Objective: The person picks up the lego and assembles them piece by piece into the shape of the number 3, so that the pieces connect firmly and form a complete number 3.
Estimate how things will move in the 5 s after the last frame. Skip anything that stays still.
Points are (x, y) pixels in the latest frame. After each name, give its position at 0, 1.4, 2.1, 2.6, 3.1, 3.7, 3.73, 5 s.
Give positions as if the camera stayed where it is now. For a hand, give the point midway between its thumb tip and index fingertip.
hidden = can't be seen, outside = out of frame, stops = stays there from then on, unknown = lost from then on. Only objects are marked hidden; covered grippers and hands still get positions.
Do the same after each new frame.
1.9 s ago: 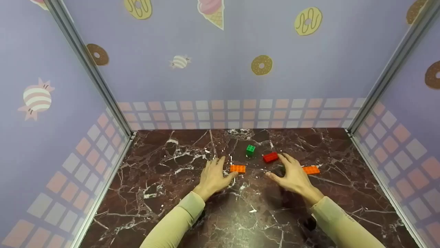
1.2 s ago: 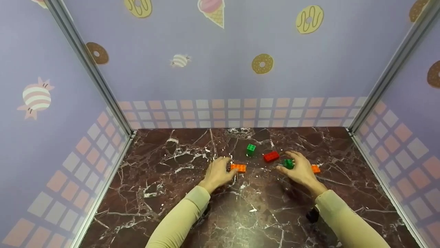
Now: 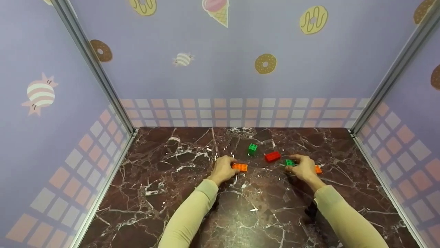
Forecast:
green lego brick: (289, 164) (282, 163) (270, 163) (258, 164) (253, 165) (248, 164) (247, 164) (244, 163)
right hand: (285, 160) (278, 158) (265, 159) (255, 160) (249, 161) (245, 159) stops

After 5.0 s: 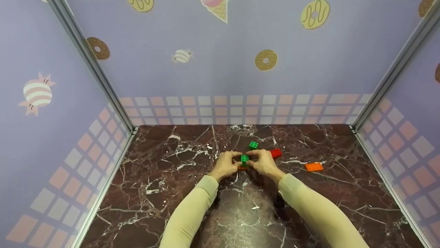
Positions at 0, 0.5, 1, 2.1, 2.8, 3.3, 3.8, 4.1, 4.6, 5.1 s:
right hand: (244, 155) (243, 156) (243, 157) (246, 160) (248, 158) (262, 150) (270, 148) stops

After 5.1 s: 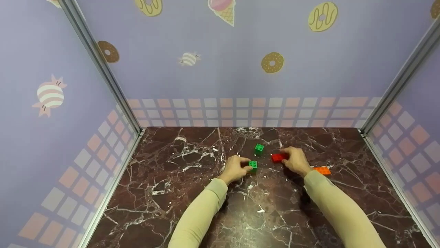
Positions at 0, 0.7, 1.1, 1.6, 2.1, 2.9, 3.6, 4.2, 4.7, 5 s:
red lego brick: (279, 158) (279, 158) (278, 157) (277, 156) (274, 155) (267, 155) (257, 159) (253, 160) stops
right hand: (279, 153) (278, 154) (278, 153) (277, 153) (274, 153) (266, 152) (256, 156) (253, 157) stops

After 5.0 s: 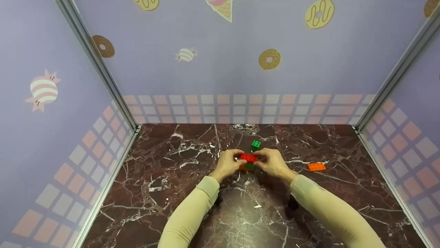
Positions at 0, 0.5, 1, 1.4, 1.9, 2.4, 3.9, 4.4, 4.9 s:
right hand: (251, 156) (250, 156) (249, 157) (248, 158) (249, 158) (249, 158) (252, 150) (258, 143) (260, 142)

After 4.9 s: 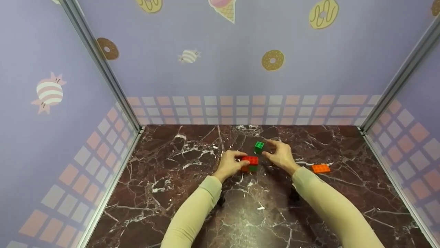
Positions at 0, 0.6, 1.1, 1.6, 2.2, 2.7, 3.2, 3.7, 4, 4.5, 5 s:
green lego brick: (259, 147) (259, 147) (259, 147) (258, 147) (256, 147) (254, 146) (254, 146) (254, 148) (255, 151) (254, 154) (254, 155)
left hand: (246, 155) (246, 156) (246, 156) (246, 156) (246, 156) (246, 155) (246, 155) (246, 156) (246, 156) (247, 151) (250, 148)
right hand: (263, 144) (259, 144) (257, 143) (258, 143) (256, 143) (254, 142) (254, 142) (253, 144) (254, 147) (253, 150) (253, 151)

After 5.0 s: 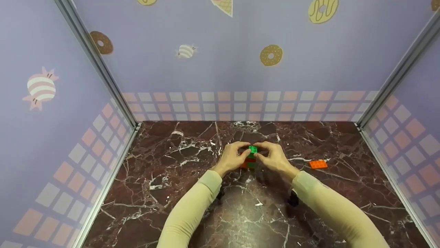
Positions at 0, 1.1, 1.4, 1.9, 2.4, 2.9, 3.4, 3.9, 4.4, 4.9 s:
right hand: (251, 147) (251, 148) (251, 149) (251, 149) (251, 149) (256, 150) (268, 150) (282, 153) (294, 156) (304, 160)

